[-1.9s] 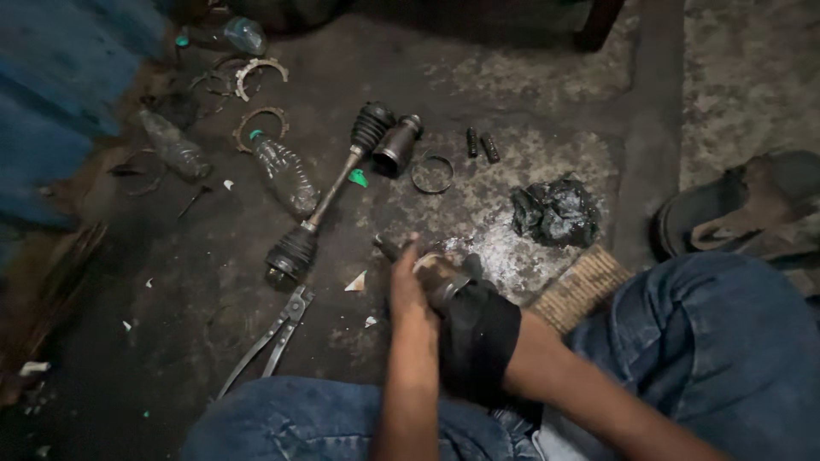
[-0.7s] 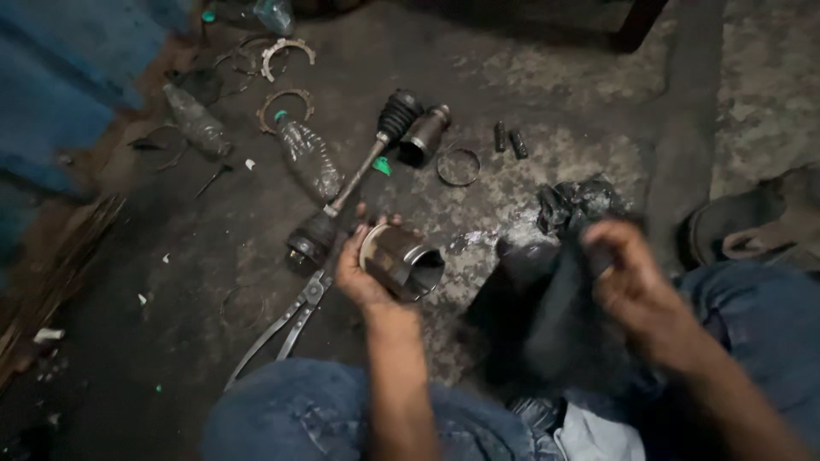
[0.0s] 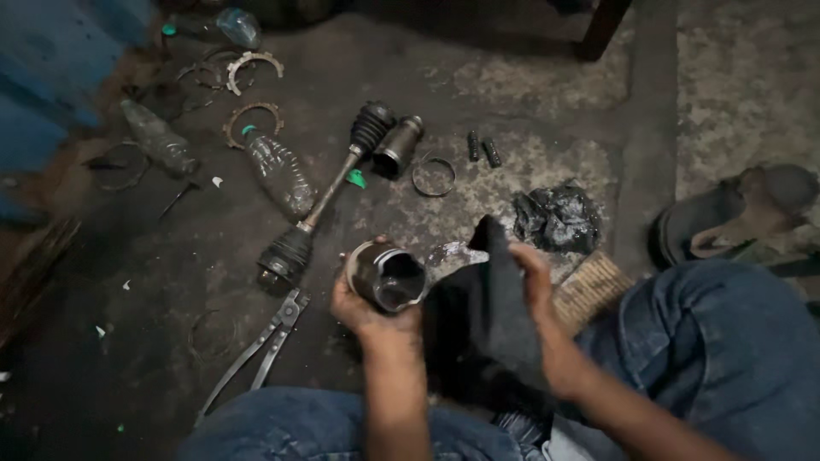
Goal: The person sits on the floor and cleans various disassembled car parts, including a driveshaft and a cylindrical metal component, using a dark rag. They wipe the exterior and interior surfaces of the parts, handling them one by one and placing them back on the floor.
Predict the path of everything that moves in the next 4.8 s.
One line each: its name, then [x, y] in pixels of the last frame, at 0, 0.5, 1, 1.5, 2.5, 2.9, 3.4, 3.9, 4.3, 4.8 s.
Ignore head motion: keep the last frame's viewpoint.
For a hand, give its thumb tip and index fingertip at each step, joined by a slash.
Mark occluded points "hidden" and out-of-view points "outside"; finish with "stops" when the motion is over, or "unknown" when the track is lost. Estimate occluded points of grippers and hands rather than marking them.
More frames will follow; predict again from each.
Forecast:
metal joint housing with long splined shaft: [387, 275] [444, 292] [455, 290] [457, 288] [373, 270] [381, 276] [416, 278] [399, 274] [409, 270] [419, 270]
dark cloth rag: [484, 320] [467, 350] [463, 369] [481, 388] [541, 311] [497, 311] [463, 304] [462, 310] [464, 312] [468, 306]
left hand: [345, 260]/[366, 240] [417, 259]/[413, 248] [437, 251]/[414, 230] [442, 257]/[397, 253] [324, 258]/[360, 234] [334, 252]/[375, 234] [381, 248]/[392, 241] [357, 237]/[379, 229] [370, 235]/[374, 224] [384, 229]/[374, 216]
right hand: [488, 340]/[513, 253] [494, 364]/[491, 353] [484, 375]/[477, 365] [488, 365]/[489, 359] [597, 302]/[553, 241] [541, 289]/[507, 255] [475, 361]/[449, 343] [483, 353]/[496, 379] [495, 332]/[506, 357] [502, 346]/[502, 358]

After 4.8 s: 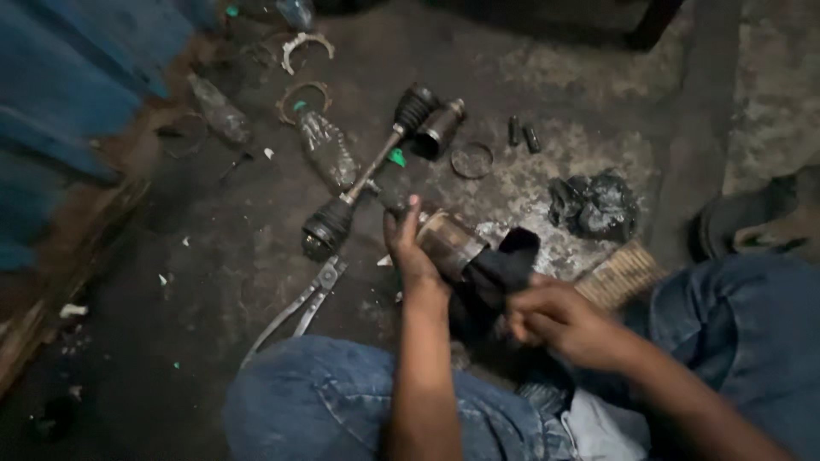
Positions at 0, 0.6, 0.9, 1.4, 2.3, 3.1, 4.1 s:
metal joint housing with long splined shaft: [448, 243] [397, 243] [403, 245] [407, 243] [428, 250] [461, 263] [462, 250]
dark cloth rag: [493, 282] [498, 282] [515, 283] [503, 281] [502, 288] [486, 306] [493, 290]
left hand: [419, 201]/[409, 190] [342, 217]/[382, 206] [353, 226]/[397, 210] [363, 233]/[388, 215] [385, 222]/[410, 216] [447, 223]/[431, 210] [434, 208]/[409, 202]
right hand: [524, 321]/[523, 332] [562, 293]/[545, 303] [582, 326]/[532, 266] [572, 299]/[552, 258] [538, 245]/[527, 251] [493, 322]/[475, 316] [487, 305]/[490, 301]

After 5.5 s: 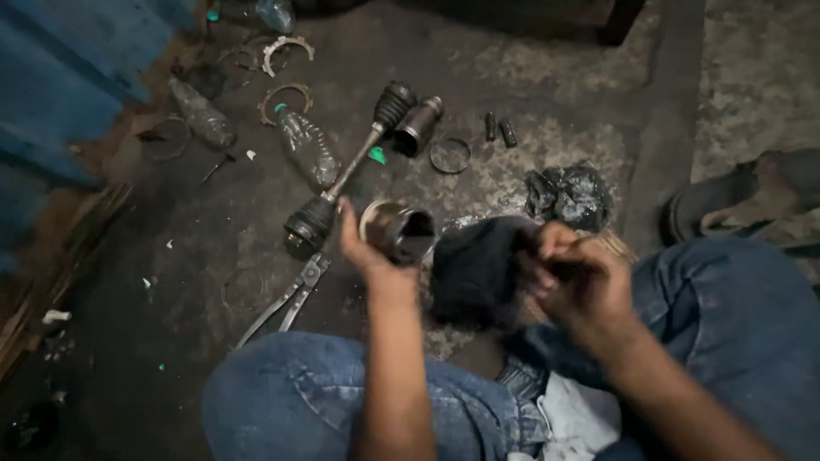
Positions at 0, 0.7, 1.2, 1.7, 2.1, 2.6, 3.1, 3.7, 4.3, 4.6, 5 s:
metal joint housing with long splined shaft: [396, 230] [405, 249] [428, 252] [391, 244] [399, 237] [418, 228] [418, 223] [429, 231] [425, 229] [429, 228] [438, 228]
left hand: [343, 198]/[381, 197] [352, 233]/[399, 215] [374, 217]/[409, 220] [336, 229]/[384, 210] [353, 243]/[374, 219] [372, 213]/[377, 211] [366, 219]/[370, 215] [379, 222]/[385, 219] [374, 226]/[382, 220] [385, 231]/[397, 213] [410, 220]/[431, 201]
right hand: [569, 251]/[552, 255] [482, 326]/[476, 313] [481, 289]/[481, 306] [542, 236]/[533, 242] [523, 252]/[514, 260] [503, 286]/[491, 285] [483, 319]/[467, 310] [480, 276]/[465, 273] [514, 250]/[502, 255] [482, 299]/[481, 286] [464, 310]/[469, 301]

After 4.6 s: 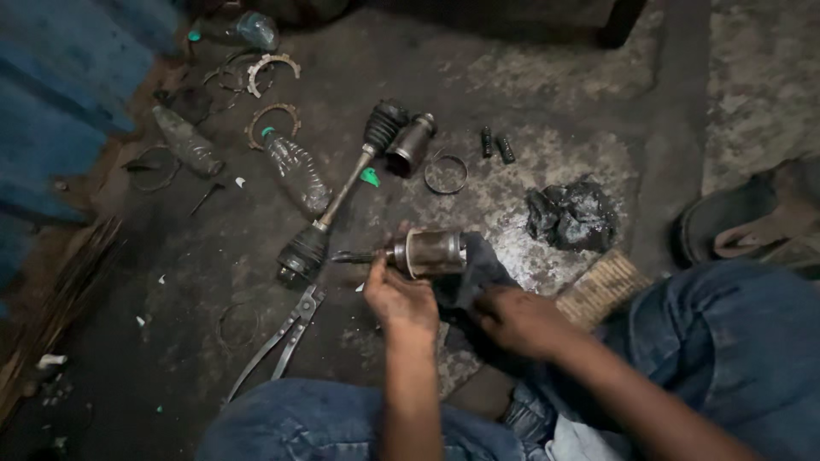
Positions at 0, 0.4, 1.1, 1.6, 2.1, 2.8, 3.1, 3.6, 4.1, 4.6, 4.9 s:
metal joint housing with long splined shaft: [424, 252] [437, 249] [501, 185] [547, 122] [572, 122] stops
dark cloth rag: [477, 282] [484, 282] [510, 307] [494, 290] [479, 274] [476, 276] [482, 280] [480, 290] [460, 304] [481, 328] [481, 328]
short cylindrical metal joint housing: [410, 145] [410, 145] [410, 145] [410, 145] [452, 114] [514, 69] [537, 97] [525, 101] stops
driveshaft with black rubber boots: [345, 190] [345, 190] [345, 190] [345, 190] [345, 190] [345, 190] [345, 190] [345, 190] [333, 201] [369, 207] [388, 211]
left hand: [379, 254]/[391, 234] [405, 240]/[426, 221] [455, 196]/[471, 173] [549, 123]/[534, 107] [455, 137]/[439, 122] [506, 81]/[481, 54] [533, 108]/[520, 75] [368, 196]/[361, 174] [324, 260]/[304, 246] [385, 211]/[400, 217] [407, 216]/[433, 213]
right hand: [483, 321]/[482, 306] [464, 331]/[470, 320] [453, 337]/[455, 330] [462, 339]/[463, 332] [464, 340]/[463, 331] [459, 337]/[461, 333] [463, 337]/[463, 333] [465, 324]/[468, 320] [471, 317]/[468, 308] [490, 283]/[489, 275] [494, 284]/[503, 258]

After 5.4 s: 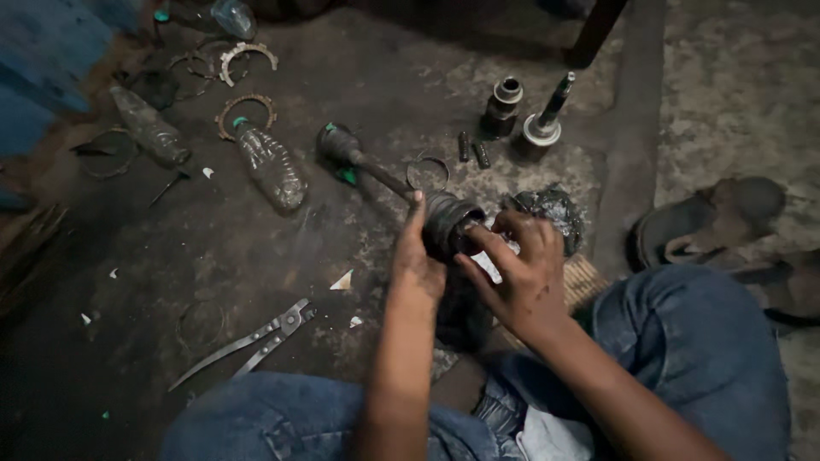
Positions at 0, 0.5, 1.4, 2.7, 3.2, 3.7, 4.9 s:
driveshaft with black rubber boots: [389, 182] [398, 185] [402, 191] [409, 173] [389, 168] [370, 171] [346, 194]
left hand: [416, 196]/[442, 197] [432, 202]/[459, 206] [441, 210]/[455, 213] [435, 182]/[459, 179] [406, 163]/[438, 155] [388, 162]/[416, 153] [358, 206]/[373, 206]
right hand: [465, 260]/[476, 229] [455, 261]/[468, 239] [469, 243]/[485, 250] [546, 209]/[497, 234] [592, 186]/[579, 163] [526, 261]/[539, 206] [542, 274]/[574, 202]

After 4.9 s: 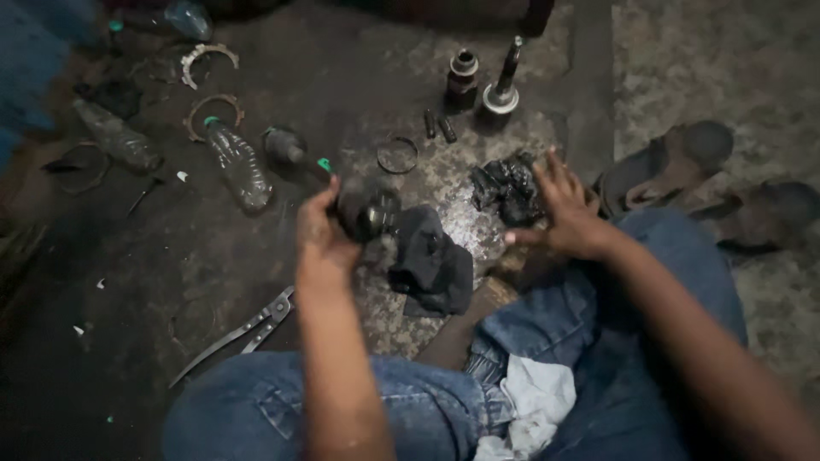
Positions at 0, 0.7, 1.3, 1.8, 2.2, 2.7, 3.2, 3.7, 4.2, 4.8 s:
driveshaft with black rubber boots: [323, 177] [326, 208] stops
crumpled greasy black plastic bag: [509, 188] [509, 188] [509, 188] [509, 188] [509, 188] [510, 187] [503, 190] [509, 190] [531, 197] [531, 197]
left hand: [334, 186]/[349, 185] [370, 236]/[336, 227] [413, 230]/[405, 233] [404, 234]/[403, 238] [406, 230]/[402, 234] [407, 228]/[404, 233] [408, 226]/[404, 230] [405, 222]/[405, 225] [400, 210]/[405, 209] [407, 216]/[412, 213]
right hand: [517, 232]/[542, 161] [512, 216]/[514, 176] [466, 257]/[433, 234] [464, 254]/[440, 244] [524, 209]/[499, 178] [519, 213]/[501, 180] [504, 195]/[485, 187] [510, 199]/[510, 167] [453, 237]/[440, 215] [453, 234]/[446, 215]

